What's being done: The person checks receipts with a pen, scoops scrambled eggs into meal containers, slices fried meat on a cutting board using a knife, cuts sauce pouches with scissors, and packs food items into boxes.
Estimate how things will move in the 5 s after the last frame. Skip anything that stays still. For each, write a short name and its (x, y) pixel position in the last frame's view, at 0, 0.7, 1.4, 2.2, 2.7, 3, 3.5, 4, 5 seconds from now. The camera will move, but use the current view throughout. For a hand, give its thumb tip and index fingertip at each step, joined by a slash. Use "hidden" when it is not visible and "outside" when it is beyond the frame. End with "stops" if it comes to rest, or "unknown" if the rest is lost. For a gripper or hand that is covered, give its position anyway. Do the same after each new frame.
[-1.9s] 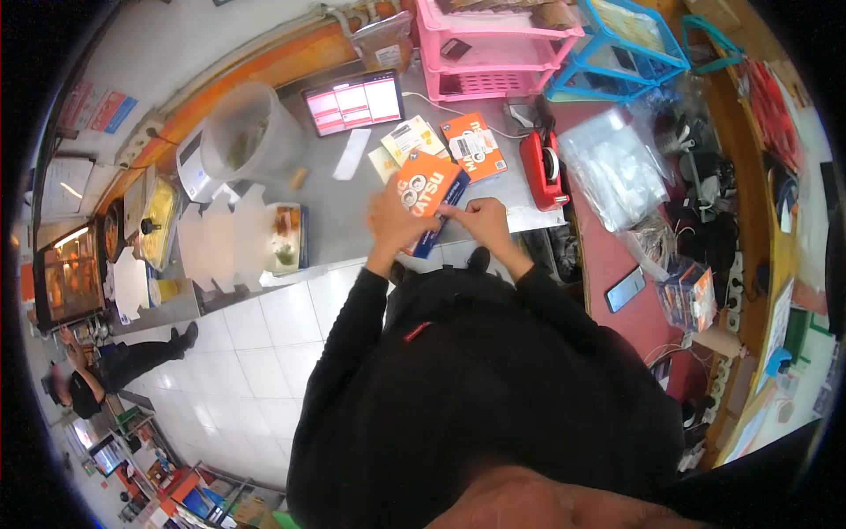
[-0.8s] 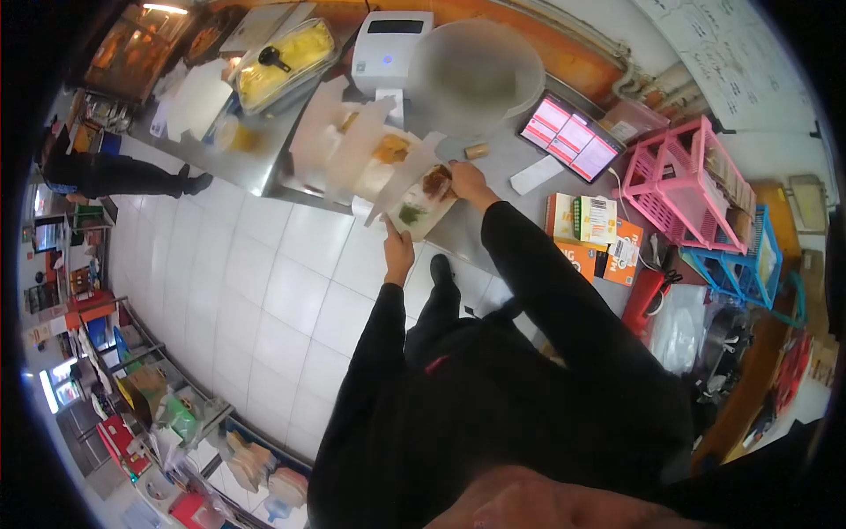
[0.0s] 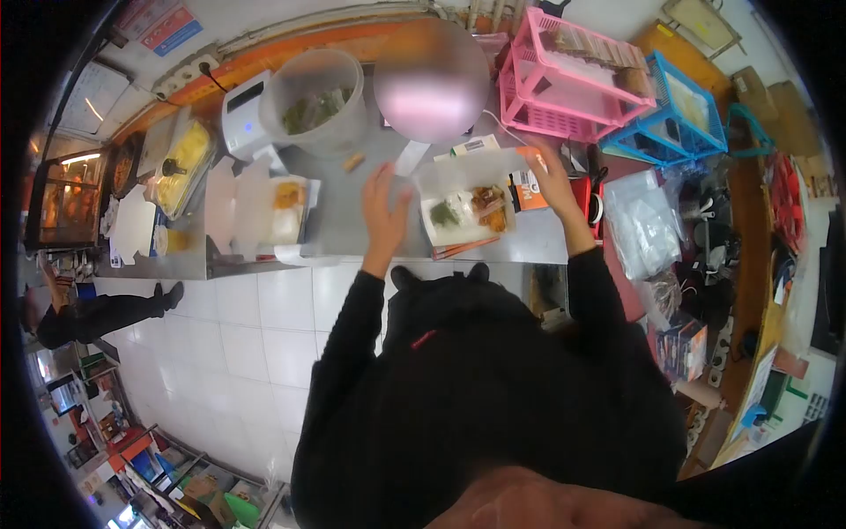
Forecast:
orange and blue meal box with meat and greens: (467, 209) (471, 221) (471, 223) (476, 221) (484, 216) (482, 217) (489, 197) (472, 216) (452, 229)
left hand: (410, 191)/(393, 170) (423, 209)/(427, 215) (456, 242)/(462, 202) (473, 255)/(473, 205) (481, 248)/(480, 185) (482, 248)/(479, 187) (503, 233)/(476, 172) (471, 222)/(476, 203) (399, 175)/(400, 170)
right hand: (521, 161)/(532, 138) (508, 196)/(506, 196) (492, 238)/(480, 192) (494, 249)/(486, 213) (600, 225)/(596, 230) (594, 256)/(594, 263) (528, 230)/(523, 234) (500, 216)/(505, 234) (601, 258)/(601, 266)

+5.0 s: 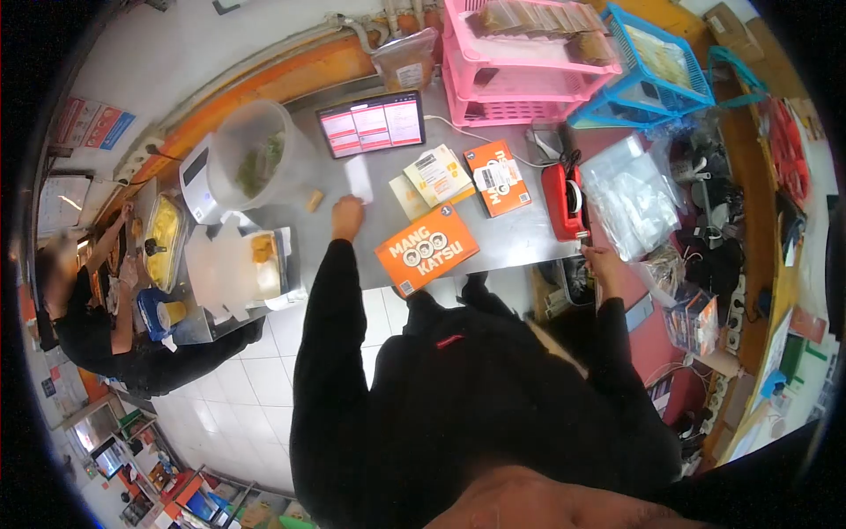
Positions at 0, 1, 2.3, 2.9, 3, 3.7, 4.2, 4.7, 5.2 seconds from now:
meal box with rice and fried slices: (263, 264) (263, 264) (263, 264) (263, 264) (263, 264) (294, 264) (326, 257) (350, 248) (353, 242)
meal box with rice and fried cutlet: (214, 270) (214, 270) (214, 270) (214, 270) (214, 270) (214, 270) (241, 261) (274, 282) (291, 262)
short white receipt: (358, 180) (430, 239) stops
black pen: hidden hidden hidden (577, 165) (575, 165) (425, 201) (327, 234) (358, 228) (357, 220)
left hand: (360, 206)/(361, 201) (414, 268)/(416, 251) (435, 282)/(411, 230) (361, 267)/(371, 261) (341, 276)/(346, 273) (318, 281)/(317, 279) (244, 286)/(238, 291) (274, 319)/(260, 311) (287, 289)/(294, 292)
right hand: (587, 252)/(588, 259) (518, 270)/(525, 272) (461, 239)/(482, 216) (568, 167)/(577, 166) (571, 165)/(577, 165) (329, 191)/(337, 186) (328, 244)/(338, 238) (357, 240)/(364, 236) (355, 231)/(367, 216)

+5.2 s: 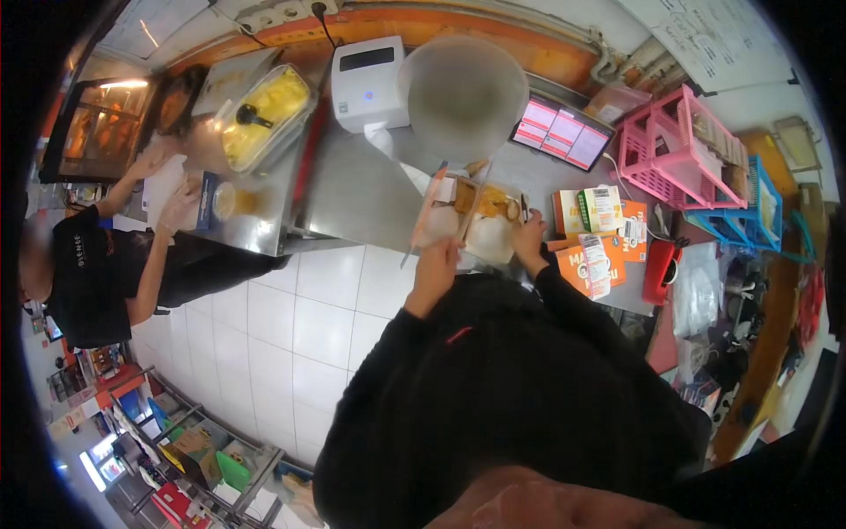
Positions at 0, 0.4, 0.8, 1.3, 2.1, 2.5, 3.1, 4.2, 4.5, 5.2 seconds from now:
printed order receipt: hidden hidden (472, 202) (427, 201) (170, 223) (208, 141) (251, 118) (273, 161) (271, 170) (248, 175)
black pen: (524, 209) (530, 200) (508, 196) (475, 212) (279, 163) (241, 93) (263, 120) (286, 108) (273, 108) (243, 151)
black serving scoop: (249, 115) (249, 115) (249, 115) (249, 115) (249, 115) (247, 111) (262, 130) (285, 113) (273, 115) (238, 159)
left hand: (456, 244)/(455, 250) (450, 190)/(447, 177) (459, 201)/(451, 210) (415, 198)/(437, 149) (159, 226)/(164, 200) (215, 144)/(212, 139) (252, 127)/(249, 117) (275, 153)/(280, 149) (274, 162)/(275, 158) (253, 178)/(238, 175)
right hand: (518, 218)/(533, 210) (518, 209)/(528, 200) (486, 214)/(493, 193) (445, 230)/(441, 229) (277, 171)/(292, 164) (244, 107)/(252, 101) (268, 122)/(265, 119) (285, 114)/(287, 109) (277, 115)/(281, 112) (242, 155)/(249, 162)

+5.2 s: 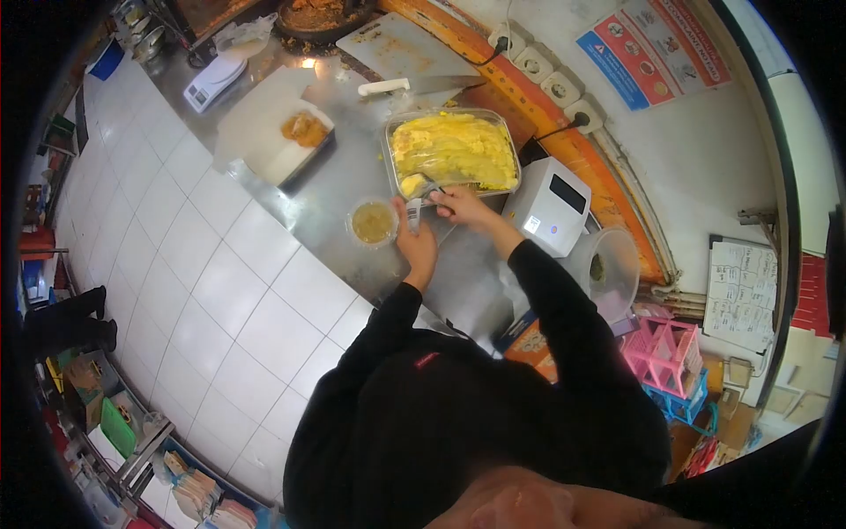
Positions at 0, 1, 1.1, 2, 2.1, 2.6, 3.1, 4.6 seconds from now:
printed order receipt: (414, 213) hidden hidden (523, 318) (520, 324) (456, 298) (449, 222) (426, 194)
black pen: (438, 189) (486, 216) (488, 220) hidden hidden hidden hidden hidden
black serving scoop: (416, 186) (466, 206) (468, 212) (563, 383) (557, 384) (563, 389) (606, 328) (462, 156)
left hand: (421, 222)/(397, 199) (430, 209)/(420, 178) (437, 211)/(434, 180) (529, 325)/(531, 307) (526, 331)/(528, 315) (468, 303)/(469, 295) (459, 225)/(453, 212) (438, 196)/(410, 174)
right hand: (434, 193)/(434, 205) (481, 225)/(474, 227) (483, 230)/(477, 231) (563, 395)/(563, 393) (555, 395)/(558, 394) (563, 396)/(563, 397) (615, 341)/(612, 330) (459, 175)/(462, 168)

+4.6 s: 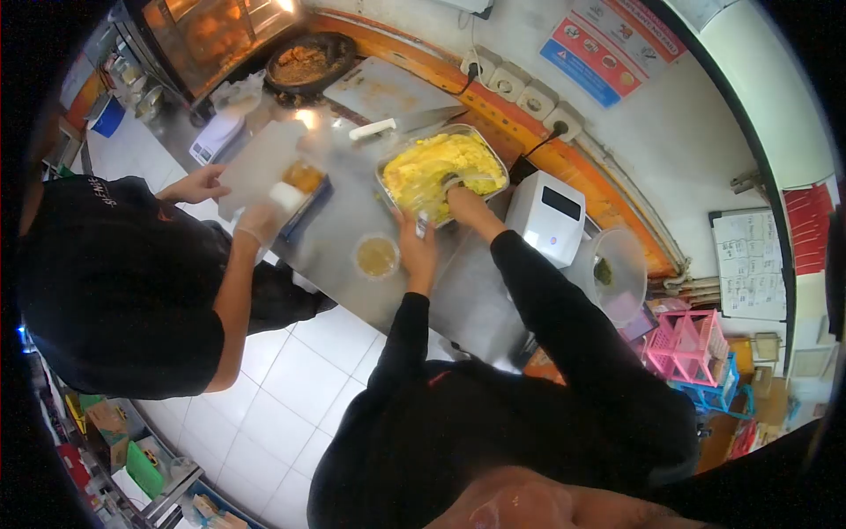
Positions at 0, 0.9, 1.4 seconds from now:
black serving scoop: (452, 184) (437, 182) (429, 200)

